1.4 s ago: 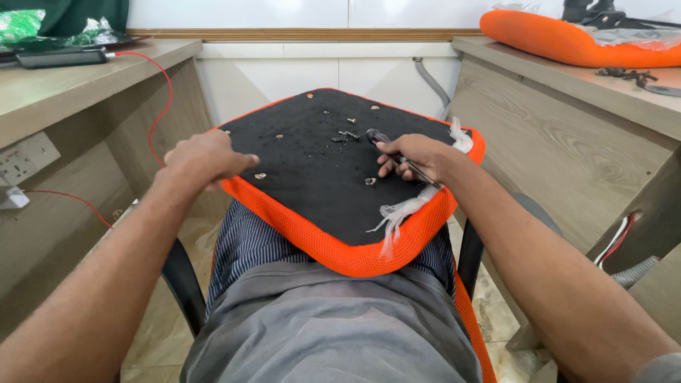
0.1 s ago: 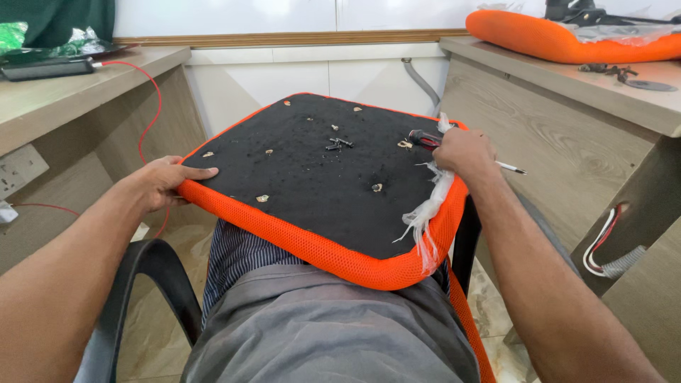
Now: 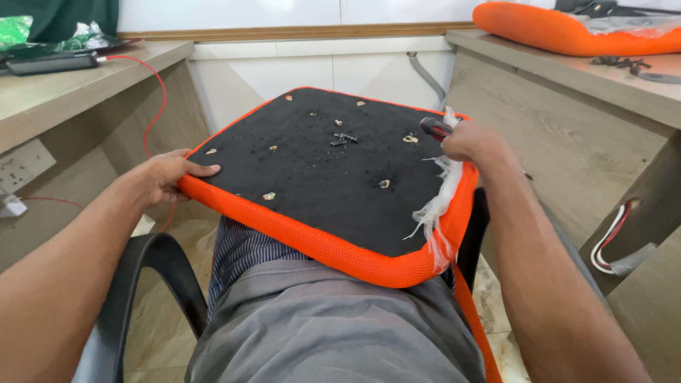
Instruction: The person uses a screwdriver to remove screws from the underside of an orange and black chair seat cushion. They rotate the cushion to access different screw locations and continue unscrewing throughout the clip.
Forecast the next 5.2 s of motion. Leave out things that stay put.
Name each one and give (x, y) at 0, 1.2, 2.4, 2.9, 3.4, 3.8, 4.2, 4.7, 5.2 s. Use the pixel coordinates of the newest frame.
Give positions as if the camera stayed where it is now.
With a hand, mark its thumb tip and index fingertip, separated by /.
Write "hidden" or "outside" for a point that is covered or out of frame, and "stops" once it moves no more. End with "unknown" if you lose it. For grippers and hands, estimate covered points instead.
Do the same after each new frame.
orange and black seat cushion: (332, 176) (326, 182) (317, 180) stops
red and black screwdriver: (439, 131) (435, 134) (428, 125) (415, 87) (430, 99) (415, 101) (419, 97) (408, 106) (407, 106)
left hand: (214, 171)/(206, 162) (201, 164)/(194, 180) (177, 163)/(172, 192) (251, 163)/(234, 151) (257, 154)/(256, 152) (382, 162)/(380, 156) (405, 169)/(403, 160) (406, 158)/(404, 148) (403, 161)/(400, 153)
right hand: (453, 150)/(458, 148) (442, 152)/(449, 153) (439, 139)/(444, 135) (402, 95)/(414, 95) (404, 91)/(429, 109) (390, 97)/(413, 114) (391, 75)/(403, 93) (383, 79)/(408, 94) (389, 67)/(396, 82)

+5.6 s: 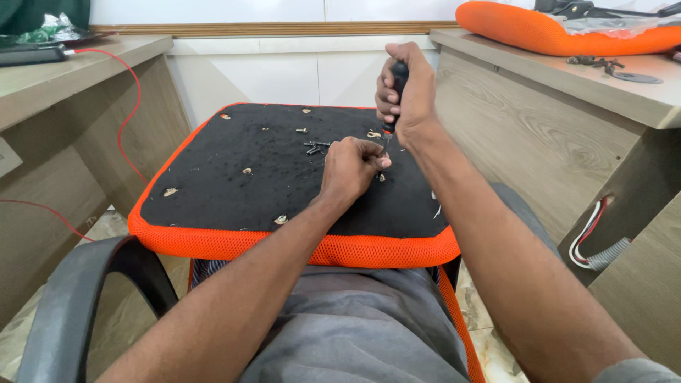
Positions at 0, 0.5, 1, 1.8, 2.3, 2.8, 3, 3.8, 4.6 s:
red and black screwdriver: (393, 106) (394, 90) (381, 100) (396, 105) (398, 104) (405, 109) (415, 114) (415, 117) (413, 121)
left hand: (388, 161)/(383, 154) (385, 149)/(379, 141) (378, 153)/(370, 147) (387, 156)/(385, 149) (388, 159)/(384, 155) (387, 164)/(383, 155) (372, 162)/(385, 157) (357, 169)/(382, 160) (357, 170)/(382, 163)
right hand: (395, 45)/(398, 82) (386, 41)/(381, 63) (365, 56)/(373, 77) (380, 62)/(412, 63) (395, 77)/(393, 68) (398, 80)/(414, 83) (405, 87)/(434, 93) (406, 99)/(427, 102) (408, 108)/(426, 117)

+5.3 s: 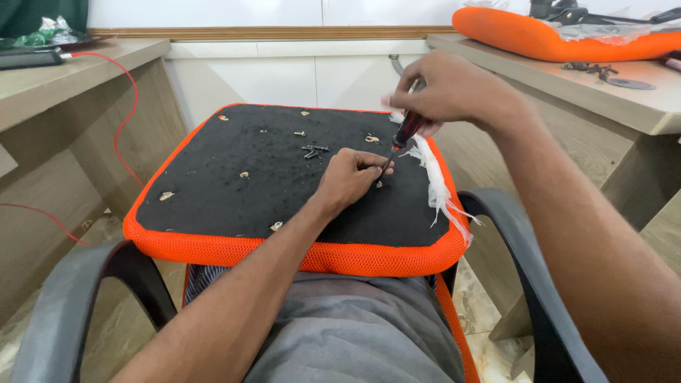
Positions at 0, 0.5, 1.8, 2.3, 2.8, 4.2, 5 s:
red and black screwdriver: (410, 126) (407, 128) (375, 128) (378, 134) (377, 119) (392, 114) hidden
left hand: (378, 169)/(389, 163) (360, 174)/(387, 163) (354, 174)/(381, 166) (354, 175)/(381, 167) (367, 173)/(382, 166) (341, 158)/(354, 154) (226, 173)/(199, 151)
right hand: (393, 98)/(404, 107) (410, 52)/(414, 88) (353, 62)/(363, 90) (355, 76)/(376, 106) (362, 53)/(363, 86) (403, 29)/(417, 61) (414, 160)/(439, 160)

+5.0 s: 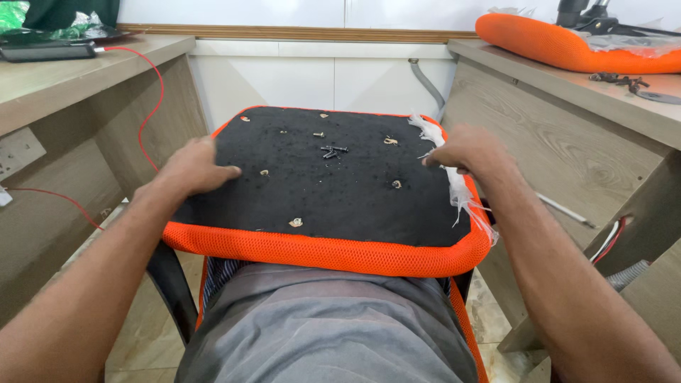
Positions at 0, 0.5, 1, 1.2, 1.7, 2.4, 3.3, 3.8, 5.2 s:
orange and black seat cushion: (321, 185) (320, 183) (323, 171) (323, 172) (317, 175) stops
red and black screwdriver: hidden hidden hidden hidden hidden (328, 126) (329, 132) (330, 108) (323, 117)
left hand: (241, 170)/(215, 147) (191, 167)/(176, 173) (189, 181)/(193, 192) (187, 180)/(187, 198) (229, 179)/(241, 160) (319, 188)/(325, 179) (322, 186)/(327, 177) (322, 188)/(324, 177) (323, 182)/(328, 176)
right hand: (427, 165)/(452, 166) (433, 169)/(459, 165) (424, 145)/(443, 140) (423, 144)/(442, 137) (359, 53)/(374, 78) (309, 42)/(328, 71) (319, 44)/(326, 84) (305, 78)/(314, 91) (326, 112)/(321, 97)

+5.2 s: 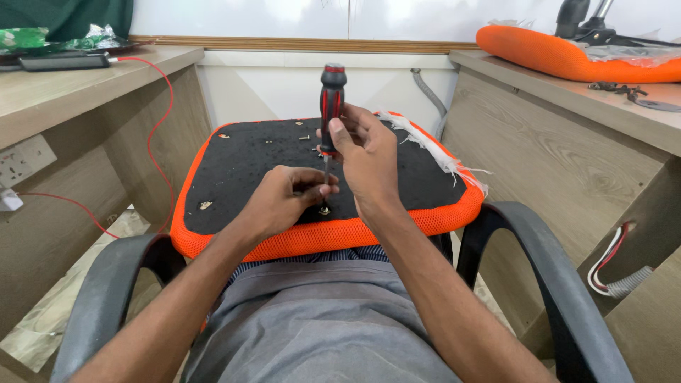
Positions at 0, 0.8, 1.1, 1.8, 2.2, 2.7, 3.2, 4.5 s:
red and black screwdriver: (330, 126) (328, 120) (325, 118) (332, 126) (329, 124) (314, 122) (330, 124) (319, 121)
left hand: (329, 189)/(334, 183) (330, 187)/(337, 191) (329, 189)/(336, 192) (328, 191)/(332, 191) (328, 189)/(332, 193) (325, 187)/(331, 193) (327, 188)/(334, 187) (329, 190)/(333, 200)
right hand: (333, 121)/(328, 107) (320, 129)/(319, 119) (324, 127)/(317, 120) (339, 122)/(325, 122) (333, 127)/(325, 120) (314, 133)/(322, 122) (340, 125)/(333, 116) (315, 129)/(324, 117)

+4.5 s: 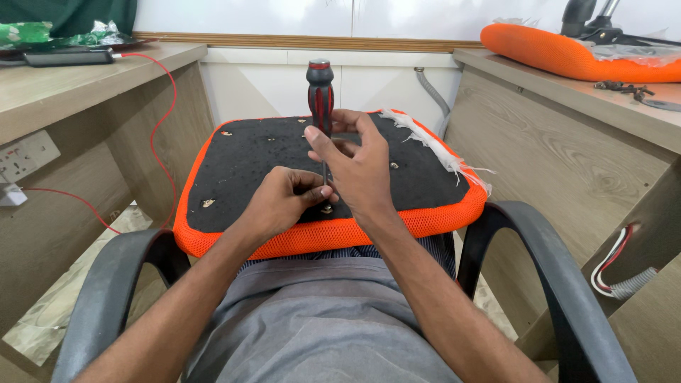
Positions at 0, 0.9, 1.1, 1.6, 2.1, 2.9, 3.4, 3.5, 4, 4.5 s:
red and black screwdriver: (321, 119) (325, 117) (321, 120) (322, 121) (335, 120) (331, 119) stops
left hand: (330, 189)/(334, 199) (328, 185)/(335, 190) (327, 186)/(334, 191) (326, 189)/(334, 188) (327, 185)/(335, 185) (325, 184)/(332, 183) stops
right hand: (317, 128)/(326, 115) (325, 133)/(324, 118) (313, 136)/(324, 114) (329, 133)/(342, 110) (325, 133)/(324, 126) (337, 128)/(326, 116) (328, 131)/(329, 115) (323, 133)/(330, 115) (324, 134)/(336, 118) (321, 136)/(322, 127)

